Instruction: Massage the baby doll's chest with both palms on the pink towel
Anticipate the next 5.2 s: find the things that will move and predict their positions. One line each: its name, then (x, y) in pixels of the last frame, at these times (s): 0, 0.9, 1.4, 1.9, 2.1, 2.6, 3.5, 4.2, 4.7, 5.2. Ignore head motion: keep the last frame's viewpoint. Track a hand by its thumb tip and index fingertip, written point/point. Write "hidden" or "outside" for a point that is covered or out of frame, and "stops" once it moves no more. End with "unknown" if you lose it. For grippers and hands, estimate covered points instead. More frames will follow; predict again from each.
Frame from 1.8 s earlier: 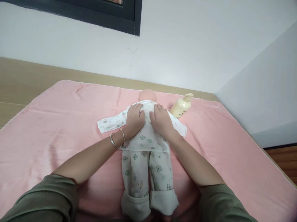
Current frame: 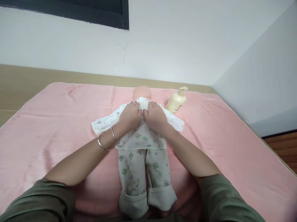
left hand: (139, 109)/(141, 111) (136, 105)/(137, 110) (140, 111)/(141, 112) (142, 113)/(142, 110) (138, 108)/(139, 110) (138, 107)/(139, 104) (138, 111)/(142, 107) (139, 111)/(141, 107) (137, 109)/(140, 104) unknown

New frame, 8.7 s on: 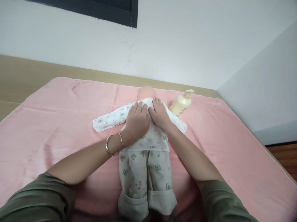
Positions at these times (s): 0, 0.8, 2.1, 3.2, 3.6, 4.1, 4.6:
left hand: (146, 113)/(146, 105) (144, 110)/(145, 107) (143, 108)/(142, 102) (144, 109)/(144, 105) (142, 106)/(142, 107) (143, 105)/(141, 106) unknown
right hand: (150, 106)/(153, 98) (150, 107)/(151, 105) (148, 109)/(151, 100) (148, 108)/(151, 100) (146, 111)/(148, 103) (146, 113)/(149, 105) (149, 106)/(150, 103)

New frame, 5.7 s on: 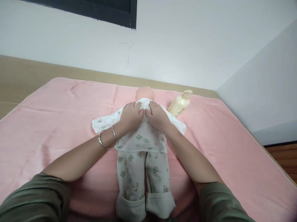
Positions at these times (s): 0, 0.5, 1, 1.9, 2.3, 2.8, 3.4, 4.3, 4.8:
right hand: (147, 109)/(147, 107) (145, 113)/(146, 106) (146, 108)/(149, 99) (146, 108)/(149, 102) (146, 108)/(148, 101) (145, 112)/(145, 106) (146, 112)/(145, 107) (147, 107)/(149, 107) (146, 110)/(148, 102)

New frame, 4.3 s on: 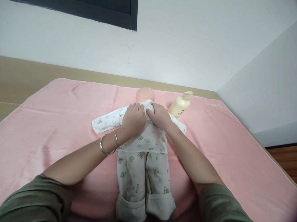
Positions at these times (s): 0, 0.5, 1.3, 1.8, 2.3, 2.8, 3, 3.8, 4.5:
left hand: (143, 112)/(143, 111) (140, 109)/(140, 109) (141, 108)/(140, 106) (141, 108)/(140, 106) (142, 111)/(143, 108) (141, 109)/(141, 109) (144, 112)/(144, 108) (142, 109)/(141, 105) (142, 110)/(141, 107)
right hand: (147, 108)/(149, 108) (146, 111)/(148, 103) (147, 109)/(150, 101) (147, 109)/(149, 106) stops

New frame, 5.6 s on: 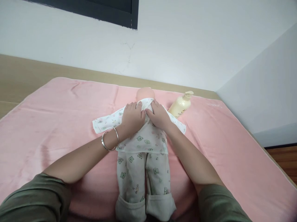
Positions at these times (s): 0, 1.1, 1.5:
left hand: (143, 110)/(142, 105) (140, 108)/(141, 108) (146, 115)/(146, 107)
right hand: (147, 108)/(149, 103) (144, 115)/(148, 104) (150, 106)/(153, 102)

